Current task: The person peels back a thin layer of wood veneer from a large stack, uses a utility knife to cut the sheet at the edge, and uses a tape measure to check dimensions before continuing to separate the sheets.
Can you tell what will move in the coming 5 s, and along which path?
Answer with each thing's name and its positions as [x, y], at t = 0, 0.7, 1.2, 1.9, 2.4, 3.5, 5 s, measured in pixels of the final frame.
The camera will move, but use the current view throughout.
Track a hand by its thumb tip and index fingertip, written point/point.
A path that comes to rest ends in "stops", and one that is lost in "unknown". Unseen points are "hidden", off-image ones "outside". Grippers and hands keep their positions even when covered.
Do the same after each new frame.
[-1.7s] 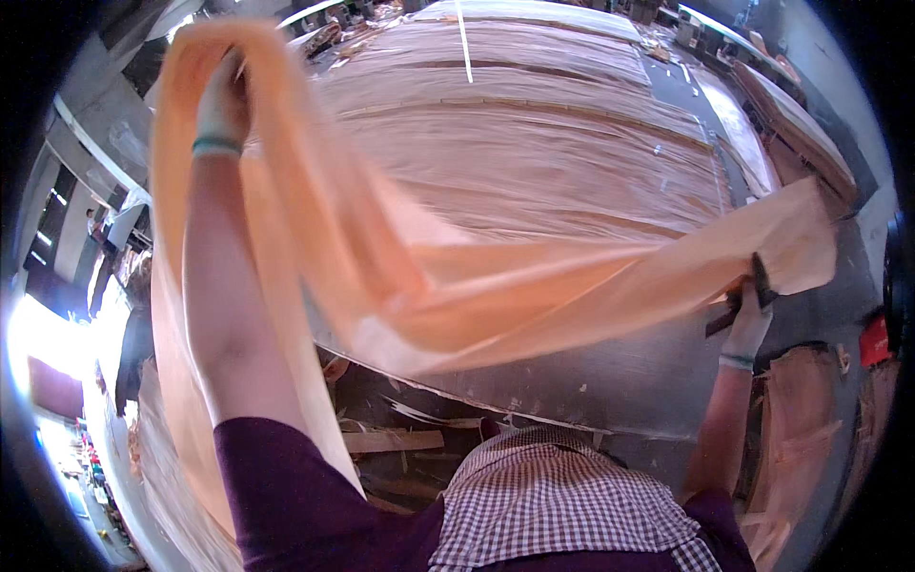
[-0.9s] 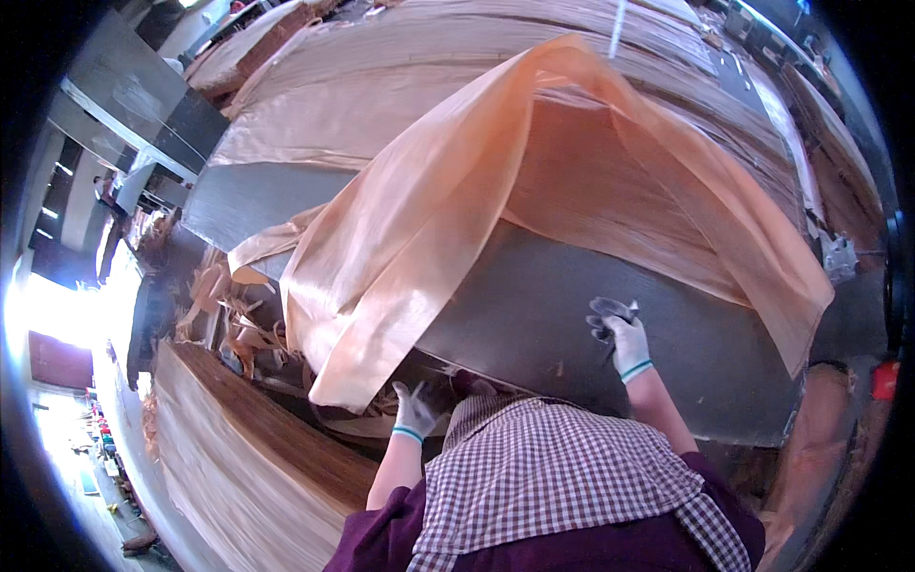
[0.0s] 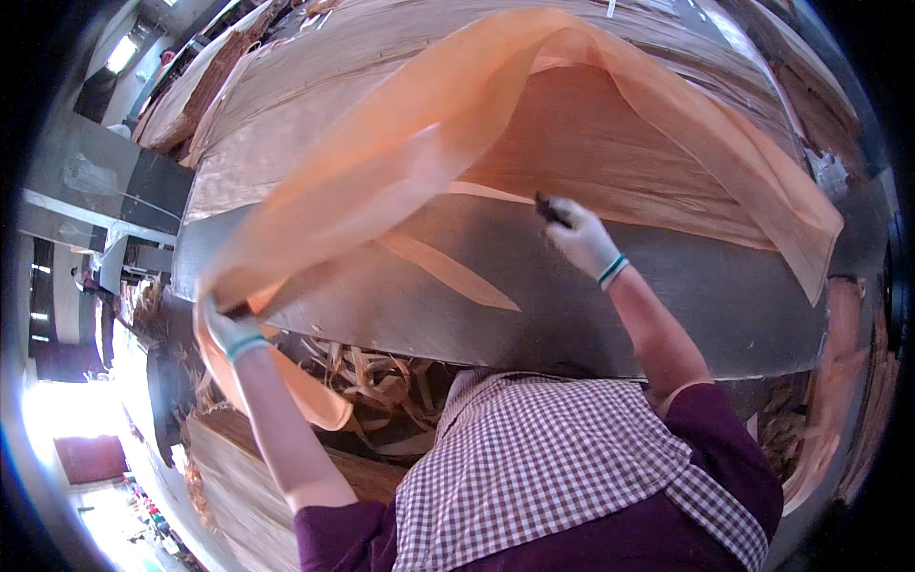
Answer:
black utility knife: [550, 212] [484, 197] [537, 246] [503, 225] [452, 141] [446, 24] [406, 323]
large wood veneer sheet: [465, 107] [414, 71] [414, 71] [414, 71] [414, 71] [271, 56] [399, 146]
narrow curled veneer strip: [300, 382] [323, 228] [328, 234] [196, 354] hidden hidden hidden
left hand: [208, 290]/[215, 274] [439, 232]/[436, 196] [439, 242]/[435, 212] [254, 412]/[253, 407] [261, 190]/[256, 169] [177, 95]/[182, 73] [260, 228]/[259, 207]
right hand: [549, 225]/[544, 206] [487, 202]/[494, 199] [534, 256]/[546, 257] [492, 233]/[493, 236] [441, 122]/[441, 117] outside [394, 331]/[388, 315]

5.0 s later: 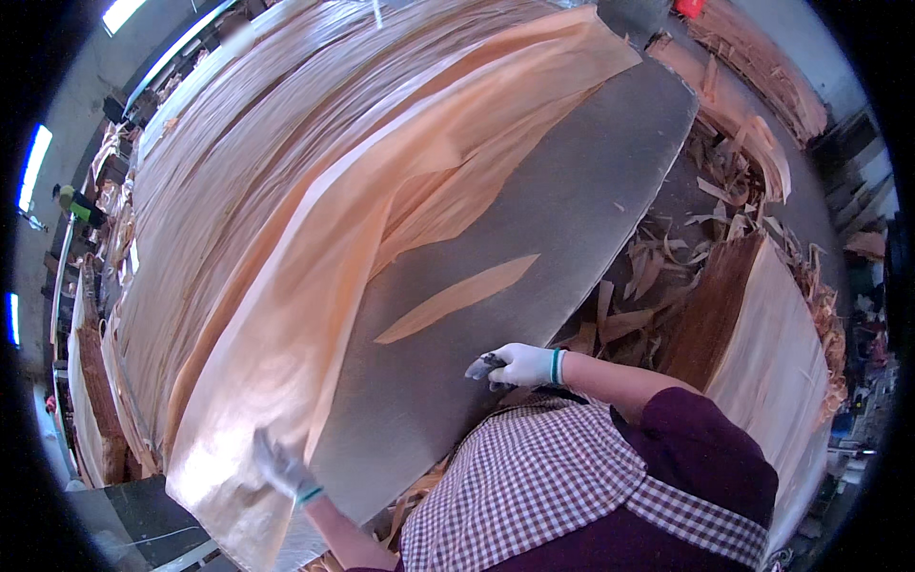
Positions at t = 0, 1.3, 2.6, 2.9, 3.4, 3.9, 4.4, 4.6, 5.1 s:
black utility knife: [492, 363] [604, 130] [661, 133] [657, 110] [672, 136] [671, 138] [672, 135] [669, 134] [675, 138]
large wood veneer sheet: [343, 243] [534, 90] [561, 125] [565, 124] [570, 131] stops
left hand: [282, 453]/[260, 436] [456, 221]/[449, 210] [543, 318]/[537, 311] [544, 318]/[537, 312] [566, 321]/[559, 312] [562, 304]/[537, 283] stops
right hand: [493, 378]/[471, 377] [618, 104]/[604, 110] [657, 115]/[658, 121] [659, 114]/[664, 100] [670, 138]/[675, 136] stops

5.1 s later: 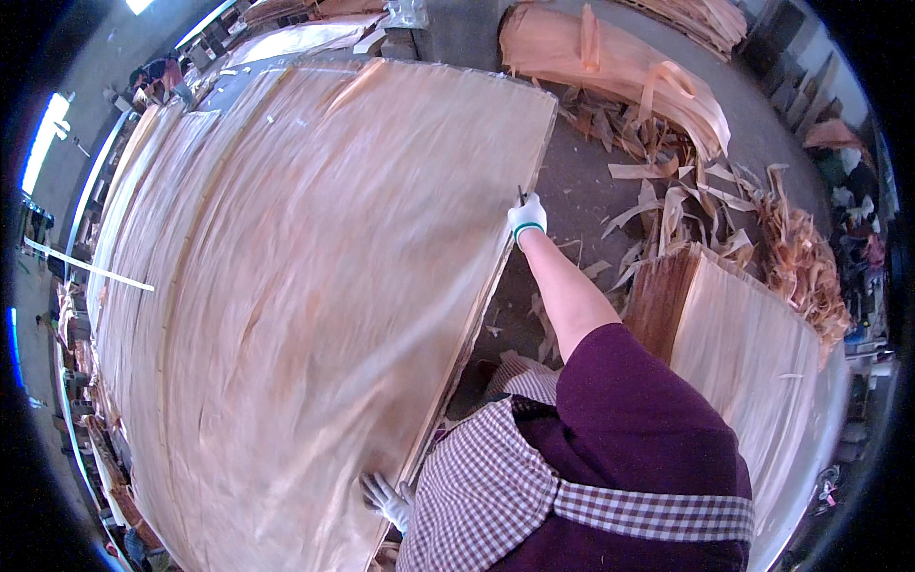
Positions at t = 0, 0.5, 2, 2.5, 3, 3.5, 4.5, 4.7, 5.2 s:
black utility knife: [522, 197] hidden [299, 529] outside [293, 560] [292, 564] outside outside [235, 541]
large wood veneer sheet: [365, 286] [379, 310] [284, 535] [277, 559] [277, 568] outside outside outside [303, 544]
left hand: [402, 483]/[372, 473] [411, 484]/[379, 475] outside outside outside outside outside stops
right hand: [517, 209]/[525, 199] [513, 205]/[530, 200] [310, 532]/[306, 530] outside [295, 563]/[297, 558] [295, 567]/[296, 562] outside outside [239, 543]/[237, 536]

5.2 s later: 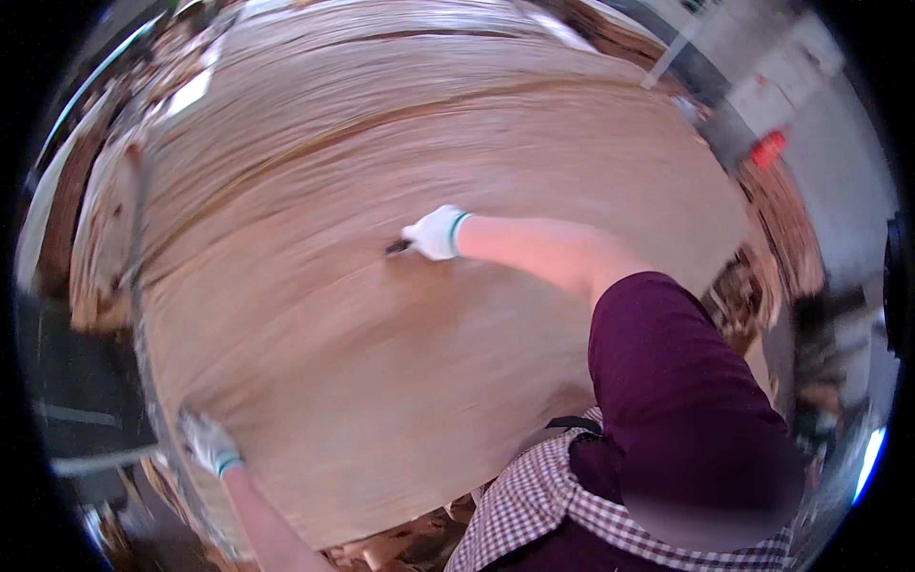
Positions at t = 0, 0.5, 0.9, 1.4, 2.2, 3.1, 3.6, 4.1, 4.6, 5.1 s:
black utility knife: [399, 246] [485, 216] [629, 188] [638, 182] [688, 171] [699, 141] [705, 145] [703, 158] [725, 111] [742, 135]
large wood veneer sheet: [436, 343] [567, 302] [595, 262] [667, 231] [683, 209] [684, 196] [701, 197] [698, 201] [715, 204] [739, 210]
long wide veneer offcut: hidden hidden hidden hidden hidden [681, 143] [678, 148] [689, 171] [711, 135] [727, 117]
left hand: [203, 414]/[184, 408] [484, 247]/[460, 227] [469, 258]/[445, 243] [643, 183]/[632, 164] [670, 170]/[660, 158] [686, 187]/[680, 171] [690, 185]/[684, 169] [687, 190]/[679, 181] [692, 177]/[687, 164] [644, 151]/[626, 137]
right hand: [417, 250]/[414, 244] [503, 225]/[500, 221] [638, 193]/[631, 189] [647, 192]/[640, 187] [694, 176]/[689, 175] [702, 144]/[699, 138] [708, 147]/[705, 142] [706, 165]/[702, 157] [726, 112]/[724, 109] [776, 120]/[776, 113]

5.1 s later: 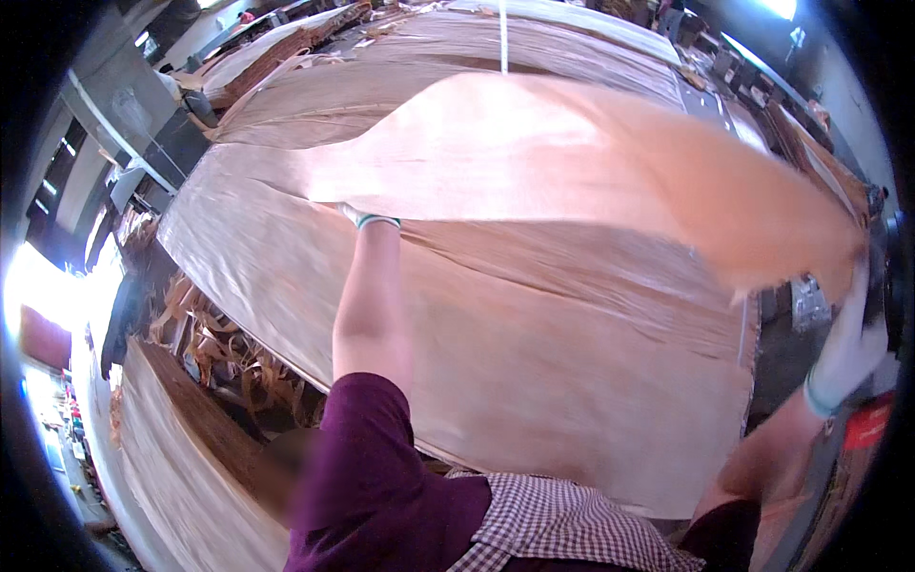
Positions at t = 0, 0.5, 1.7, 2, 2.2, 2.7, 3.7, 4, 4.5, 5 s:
black utility knife: [738, 289] [731, 377] [816, 466] [733, 475] [760, 485] [756, 489] [702, 456] hidden hidden hidden
long wide veneer offcut: [529, 150] [475, 137] [737, 274] [707, 389] [704, 431] [685, 433] [665, 420] [652, 414] [665, 418] [668, 427]
left hand: [344, 179]/[366, 166] [340, 58]/[344, 54] [684, 261]/[690, 228] [742, 456]/[742, 450] [707, 517]/[715, 499] [717, 467]/[744, 432] [707, 474]/[724, 450] [706, 477]/[723, 452] [706, 475]/[723, 451] [707, 463]/[726, 451]
right hand: [858, 270]/[872, 250] [722, 367]/[723, 359] [810, 454]/[816, 443] [762, 460]/[746, 450] [778, 464]/[776, 466] [776, 474]/[772, 475] [719, 425]/[709, 430] [691, 434]/[687, 436] [713, 441]/[710, 439] [706, 520]/[709, 516]

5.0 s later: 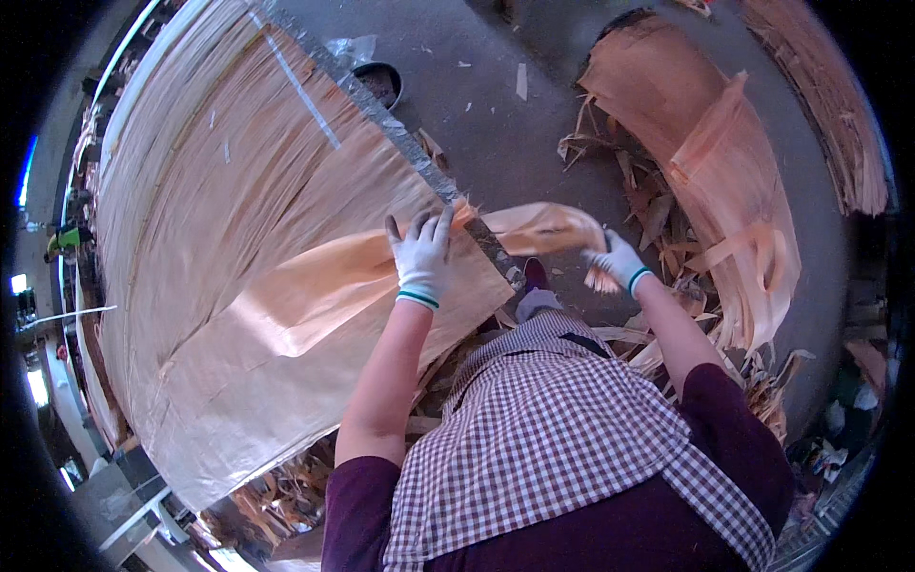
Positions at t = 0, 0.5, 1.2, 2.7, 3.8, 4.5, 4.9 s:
black utility knife: hidden hidden hidden hidden [516, 315] [377, 393] [298, 394]
long wide veneer offcut: [343, 283] [420, 304] [653, 220] [753, 174] hidden hidden hidden
left hand: [447, 240]/[447, 209] [548, 337]/[571, 327] [486, 351]/[426, 350] unknown
right hand: [585, 252]/[596, 236] [570, 281]/[548, 291] [732, 232]/[714, 207] [817, 237]/[817, 243] [527, 325]/[524, 304] [382, 402]/[383, 385] [304, 406]/[306, 395]

